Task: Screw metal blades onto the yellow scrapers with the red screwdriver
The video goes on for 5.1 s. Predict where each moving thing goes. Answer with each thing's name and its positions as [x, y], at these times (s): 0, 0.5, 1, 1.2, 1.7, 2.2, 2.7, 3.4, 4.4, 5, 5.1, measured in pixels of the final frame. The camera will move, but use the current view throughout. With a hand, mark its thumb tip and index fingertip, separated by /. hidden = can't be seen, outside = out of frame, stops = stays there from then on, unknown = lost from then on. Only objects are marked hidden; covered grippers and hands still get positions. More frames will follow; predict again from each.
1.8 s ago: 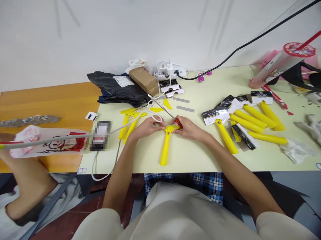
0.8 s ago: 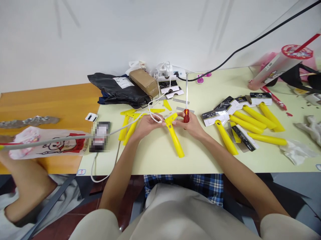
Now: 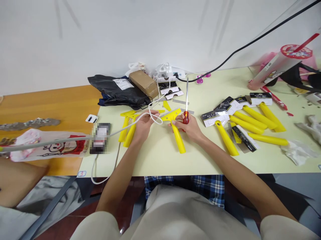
yellow scraper: [176, 130] [176, 131] [176, 132] [176, 131] [176, 132] [175, 133] [179, 125] [176, 118] [166, 124] stops
red screwdriver: [187, 108] [184, 109] [185, 109] [184, 109] [184, 110] [183, 110] [193, 107] [190, 106] [185, 105] stops
left hand: [158, 116]/[157, 114] [167, 122]/[166, 121] [167, 122]/[165, 121] [167, 121]/[166, 120] [166, 122]/[165, 121] [166, 122]/[164, 120] [170, 121]/[169, 114] [182, 110]/[180, 109] [173, 115]/[170, 116] stops
right hand: [171, 123]/[183, 119] [170, 124]/[181, 120] [171, 123]/[182, 120] [171, 124]/[182, 120] [170, 124]/[181, 120] [169, 126]/[179, 121] [175, 119]/[187, 117] [183, 114]/[187, 118] [181, 116]/[186, 115] stops

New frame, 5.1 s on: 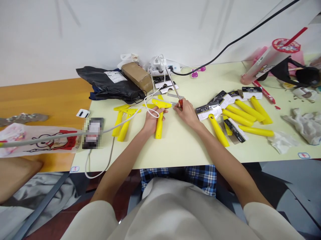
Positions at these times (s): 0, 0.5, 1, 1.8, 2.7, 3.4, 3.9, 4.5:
yellow scraper: [160, 117] [161, 118] [164, 121] [163, 123] [163, 124] [162, 126] [163, 124] [165, 125]
red screwdriver: [179, 97] [183, 94] [180, 96] [183, 99] [186, 96] stops
metal blade: [175, 104] [175, 104] [169, 105] [168, 107] stops
left hand: [166, 108]/[164, 107] [169, 110]/[168, 109] [173, 113]/[173, 112] [174, 114]/[172, 115] [173, 114]/[171, 113] [171, 114]/[170, 114] [171, 112]/[171, 114] [173, 112]/[172, 112]
right hand: [175, 108]/[180, 107] [176, 104]/[184, 105] [171, 109]/[181, 108] [171, 112]/[182, 109] [171, 111]/[182, 108] [169, 111]/[180, 109] [170, 112]/[181, 108] [172, 111]/[182, 108]

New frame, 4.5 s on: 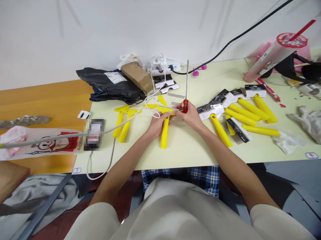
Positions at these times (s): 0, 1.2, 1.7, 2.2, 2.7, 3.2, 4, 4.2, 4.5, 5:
yellow scraper: [166, 125] [163, 121] [176, 101] [188, 109] [181, 117] [182, 120] [177, 109] stops
red screwdriver: [186, 97] [181, 97] [203, 92] [215, 89] [198, 94] [186, 96] [191, 74] [178, 80] [177, 83] [177, 84]
left hand: [174, 112]/[173, 112] [169, 106]/[169, 107] [183, 93]/[180, 94] [188, 103]/[187, 97] [178, 104]/[171, 105] [172, 110]/[171, 113] [167, 105]/[166, 107] stops
right hand: [172, 111]/[183, 108] [172, 110]/[181, 111] [185, 101]/[194, 106] [192, 95]/[198, 100] [179, 103]/[189, 105] [173, 107]/[183, 109] [187, 75]/[193, 60] [176, 81]/[177, 72] [172, 86]/[175, 73] [180, 85]/[177, 79]

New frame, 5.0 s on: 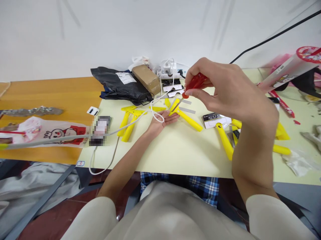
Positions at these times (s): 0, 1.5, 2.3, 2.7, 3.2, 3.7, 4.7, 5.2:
yellow scraper: [184, 115] [187, 120] [185, 121] [182, 122] [175, 121] [174, 124] stops
red screwdriver: [186, 94] [196, 88] [176, 97] [176, 94] [177, 93] [181, 95] [176, 96] [177, 94]
left hand: [171, 110]/[173, 112] [175, 113]/[174, 115] [173, 110]/[173, 114] [172, 110]/[172, 111] [170, 110]/[169, 111] [173, 111]/[170, 114] [173, 113]/[169, 116] [176, 115]/[171, 115]
right hand: [188, 94]/[185, 89] [200, 87]/[195, 71] [175, 104]/[167, 91] [175, 102]/[166, 88] [177, 98]/[174, 82] [179, 97]/[175, 82] [176, 104]/[171, 83] [174, 101]/[169, 81]

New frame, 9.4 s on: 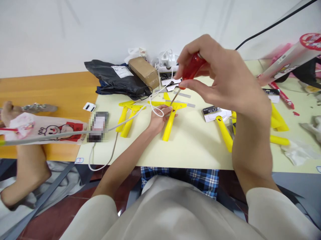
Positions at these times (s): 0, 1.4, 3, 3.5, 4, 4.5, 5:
yellow scraper: [172, 119] [170, 118] [170, 120] [173, 121] [166, 118] [165, 114] [173, 47]
red screwdriver: [184, 83] [182, 83] [188, 82] [264, 40] [185, 79] [189, 75] [225, 64]
black and white packaging card: [172, 85] [172, 85] [172, 85] [172, 85] [173, 83] [175, 86] [201, 71]
left hand: [174, 108]/[168, 110] [173, 107]/[166, 108] [176, 110]/[170, 109] [176, 113]/[171, 107] [168, 104]/[166, 103] [164, 99]/[162, 99] [158, 15]/[156, 9]
right hand: [184, 90]/[179, 71] [182, 88]/[178, 66] [182, 89]/[183, 72] [233, 24]/[227, 30] [178, 87]/[187, 84] [181, 87]/[190, 80] [212, 73]/[218, 74]

